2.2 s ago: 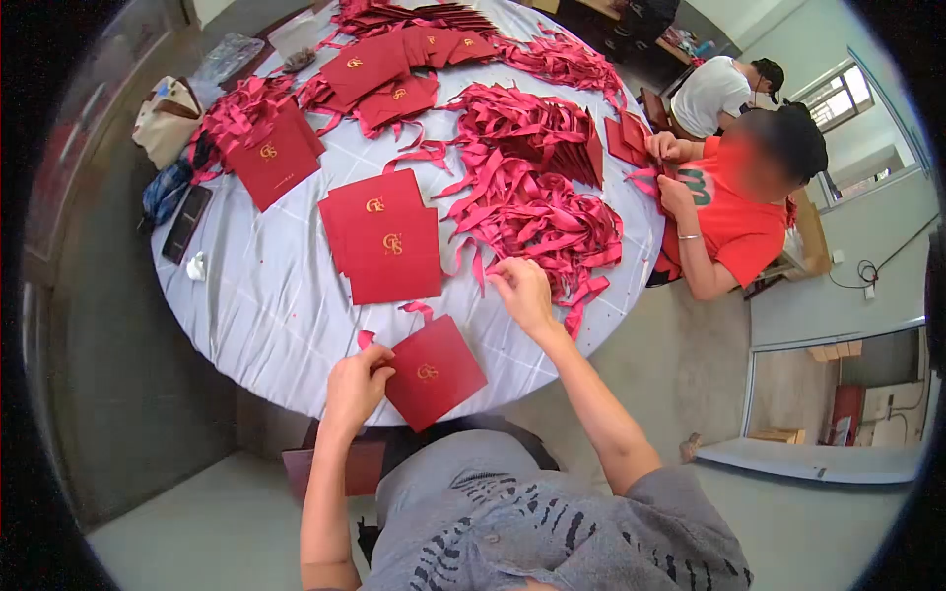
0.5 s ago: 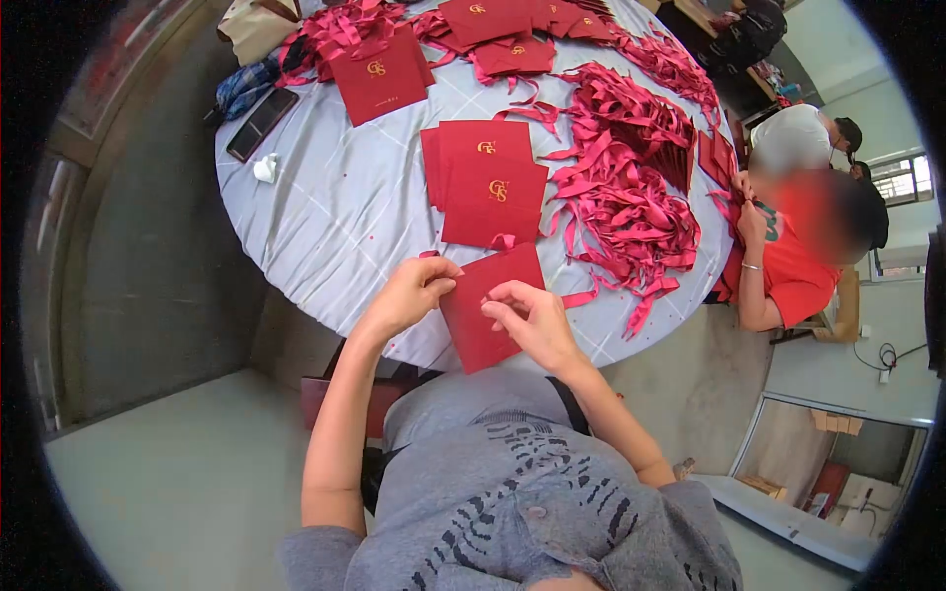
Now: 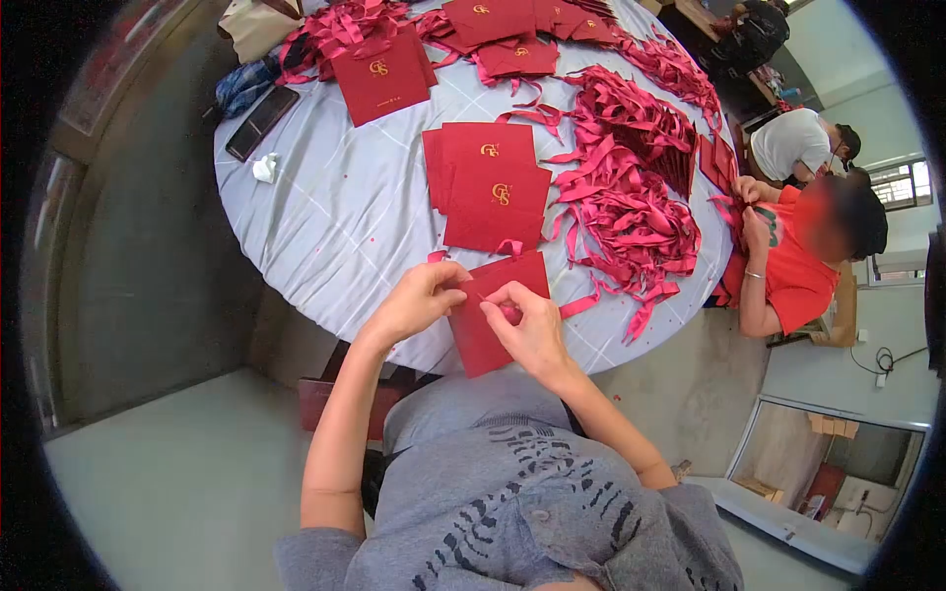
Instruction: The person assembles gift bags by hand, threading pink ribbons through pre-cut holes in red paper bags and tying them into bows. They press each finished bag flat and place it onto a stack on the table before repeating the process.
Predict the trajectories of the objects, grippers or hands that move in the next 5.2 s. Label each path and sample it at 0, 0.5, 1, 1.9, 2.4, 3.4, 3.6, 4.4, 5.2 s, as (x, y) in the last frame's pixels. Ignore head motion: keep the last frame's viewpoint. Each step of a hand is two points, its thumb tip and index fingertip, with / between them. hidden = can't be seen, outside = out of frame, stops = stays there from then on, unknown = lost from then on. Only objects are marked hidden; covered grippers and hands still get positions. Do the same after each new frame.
red paper gift bag with gold logo: (497, 313) (502, 310) (507, 306) (523, 301) (533, 318) (543, 323) (541, 325) (481, 315) (484, 328)
pink satin ribbon: (569, 309) (572, 315) (570, 319) (578, 316) (541, 350) (499, 287) (497, 287) (490, 291) (537, 291)
left hand: (460, 295)/(466, 289) (471, 300)/(470, 284) (475, 304)/(476, 287) (490, 308)/(496, 293) (496, 313)/(501, 296) (518, 335)/(524, 317) (520, 331)/(521, 318) (451, 279)/(450, 269) (484, 278)/(484, 268)
right hand: (488, 304)/(496, 302) (489, 305)/(500, 308) (495, 304)/(505, 311) (505, 305)/(510, 302) (508, 296)/(517, 292) (483, 231)/(483, 233) (478, 221)/(479, 221) (531, 311)/(539, 299) (567, 305)/(569, 298)

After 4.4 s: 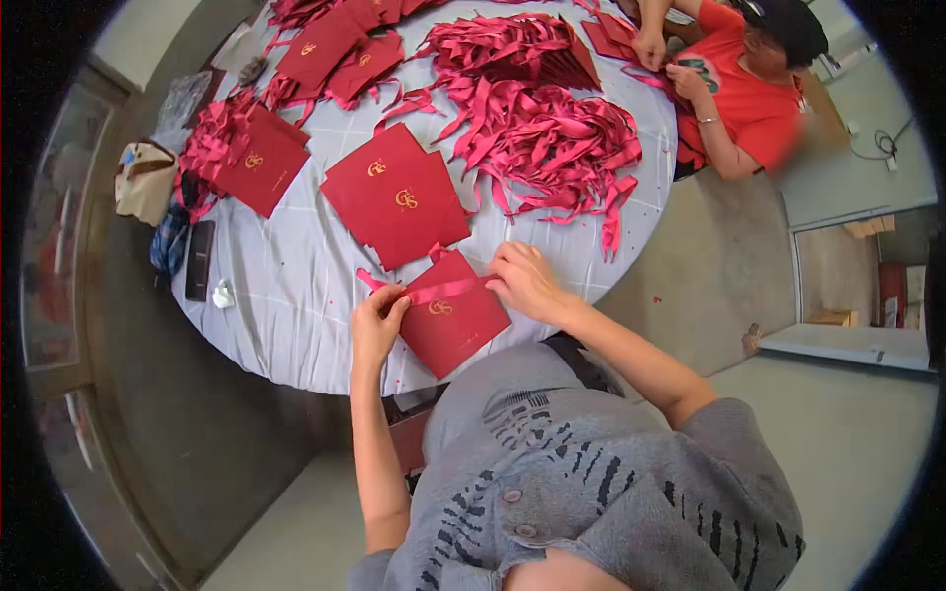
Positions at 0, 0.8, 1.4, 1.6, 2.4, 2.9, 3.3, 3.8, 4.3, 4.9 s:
red paper gift bag with gold logo: (449, 313) (457, 324) (445, 326) (446, 324) (458, 317) (466, 316) stops
pink satin ribbon: (443, 290) (465, 275) (436, 332) (434, 333) (471, 349) (481, 348) (483, 348) (481, 346) (479, 344) (490, 346)
left hand: (404, 299)/(400, 290) (431, 281)/(427, 273) (423, 298)/(428, 294) (426, 298)/(434, 293) (445, 304)/(441, 286) (450, 304)/(451, 287) (452, 305)/(453, 287) (451, 301)/(449, 288) (451, 300)/(448, 290) (455, 305)/(456, 290)
right hand: (490, 286)/(491, 271) (501, 272)/(500, 263) (452, 306)/(455, 314) (451, 305)/(455, 313) (458, 297)/(470, 302) (463, 296)/(473, 299) stops

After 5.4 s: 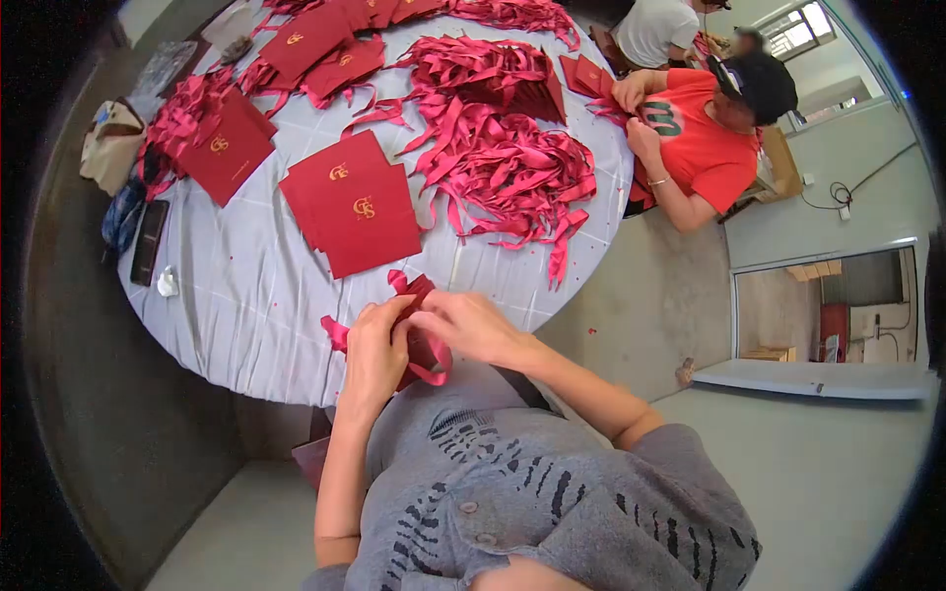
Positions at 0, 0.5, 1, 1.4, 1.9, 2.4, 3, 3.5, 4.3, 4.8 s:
red paper gift bag with gold logo: (417, 337) (452, 349) (462, 338) (472, 335) (468, 337) (470, 334) (470, 335) (465, 334) (427, 337) (423, 346)
pink satin ribbon: (436, 372) (473, 376) (461, 316) (454, 296) (462, 297) (460, 295) (470, 294) (470, 289) (428, 311) (414, 321)
left hand: (403, 322)/(409, 300) (443, 340)/(434, 323) (454, 347)/(455, 339) (470, 352)/(463, 344) (471, 349)/(463, 347) (476, 348)/(461, 354) (481, 345)/(465, 353) (479, 343)/(462, 353) (343, 314)/(342, 327) (379, 302)/(400, 303)
right hand: (418, 313)/(426, 312) (454, 315)/(458, 309) (444, 278)/(447, 282) (438, 232)/(437, 239) (469, 290)/(472, 305) (452, 282)/(443, 282) (462, 255)/(455, 255) (464, 248)/(464, 254) (441, 280)/(432, 290) (432, 289)/(427, 300)

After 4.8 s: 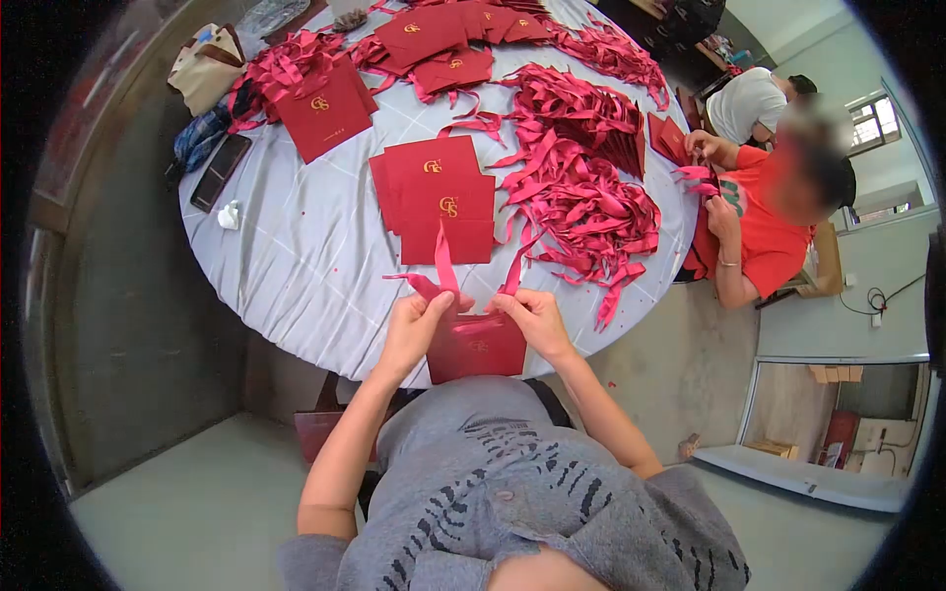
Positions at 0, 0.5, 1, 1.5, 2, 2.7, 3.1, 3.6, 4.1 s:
red paper gift bag with gold logo: (476, 347) (471, 349) (466, 350) (446, 344) (448, 346) (452, 348) (448, 324) (414, 344) (441, 333)
pink satin ribbon: (475, 322) (470, 329) (466, 329) (446, 320) (452, 322) (460, 323) (422, 279) (422, 297) (430, 305)
left hand: (449, 295)/(466, 302) (437, 272)/(457, 280) (413, 237)/(427, 251) (372, 244)/(386, 246) (426, 326)/(422, 312) (427, 326)/(425, 316) (400, 293)/(407, 274) (413, 311)/(441, 303) (417, 308)/(414, 290)
right hand: (499, 298)/(490, 307) (492, 300)/(485, 310) (486, 302)/(480, 312) (472, 297)/(469, 306) (475, 284)/(462, 277) (497, 257)/(487, 256) (489, 259)/(458, 259) (431, 311)/(435, 282) (432, 277)/(433, 265)

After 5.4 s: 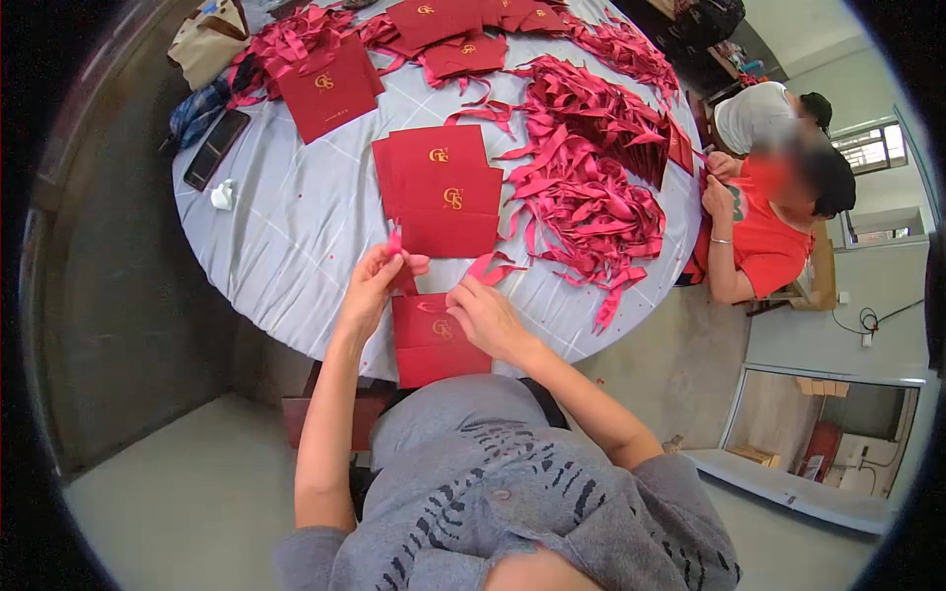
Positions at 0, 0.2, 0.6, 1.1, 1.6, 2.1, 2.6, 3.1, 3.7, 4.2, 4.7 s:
red paper gift bag with gold logo: (442, 338) (441, 337) (447, 340) (450, 340) (446, 339) (448, 338) (442, 337) (448, 316) (329, 284) (335, 98) (335, 98)
pink satin ribbon: (435, 307) (434, 306) (440, 304) (430, 302) (403, 287) (401, 277) (435, 300) (432, 253) (355, 214) hidden hidden
left hand: (397, 255)/(404, 252) (396, 247)/(399, 240) (421, 304)/(418, 285) (444, 341)/(446, 319) (446, 342)/(447, 324) (447, 343)/(451, 324) (391, 308)/(392, 301) (339, 291)/(351, 276) (328, 278)/(355, 269) (319, 119)/(299, 114) (409, 196)/(393, 167)
right hand: (452, 312)/(454, 302) (453, 310)/(455, 301) (453, 308)/(454, 300) (450, 308)/(451, 299) (403, 290)/(411, 274) (394, 267)/(401, 262) (477, 276)/(485, 274) (476, 283)/(464, 282) (460, 293)/(447, 277) (511, 313)/(501, 307) (485, 244)/(495, 216)

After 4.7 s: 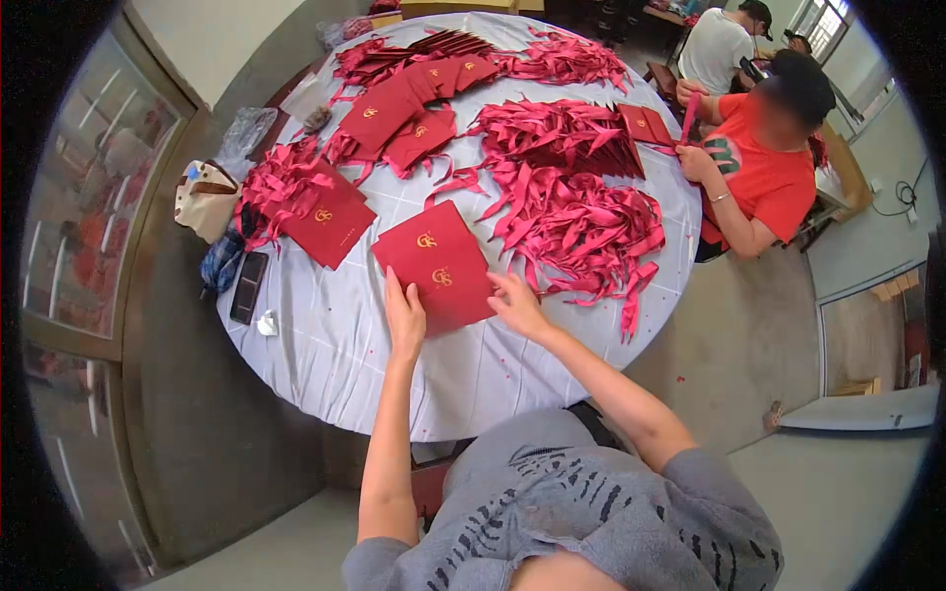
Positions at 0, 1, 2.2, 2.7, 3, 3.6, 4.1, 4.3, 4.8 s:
red paper gift bag with gold logo: (446, 287) (496, 343) (496, 352) (502, 348) (511, 348) (525, 344) (538, 340) (546, 337) (557, 324)
pink satin ribbon: hidden hidden hidden hidden (616, 284) (642, 292) (650, 280) (597, 304) (596, 296)
left hand: (409, 284)/(389, 264) (455, 361)/(473, 338) (471, 366)/(472, 357) (462, 369)/(461, 364) (469, 366)/(467, 359) (487, 367)/(487, 357) (485, 360)/(479, 358) (495, 357)/(491, 354) (512, 352)/(512, 341)
right hand: (490, 300)/(491, 272) (528, 349)/(517, 320) (508, 349)/(513, 338) (602, 294)/(602, 286) (616, 294)/(615, 287) (631, 277)/(632, 269) (635, 247)/(631, 233) (587, 291)/(582, 281) (542, 335)/(542, 327)

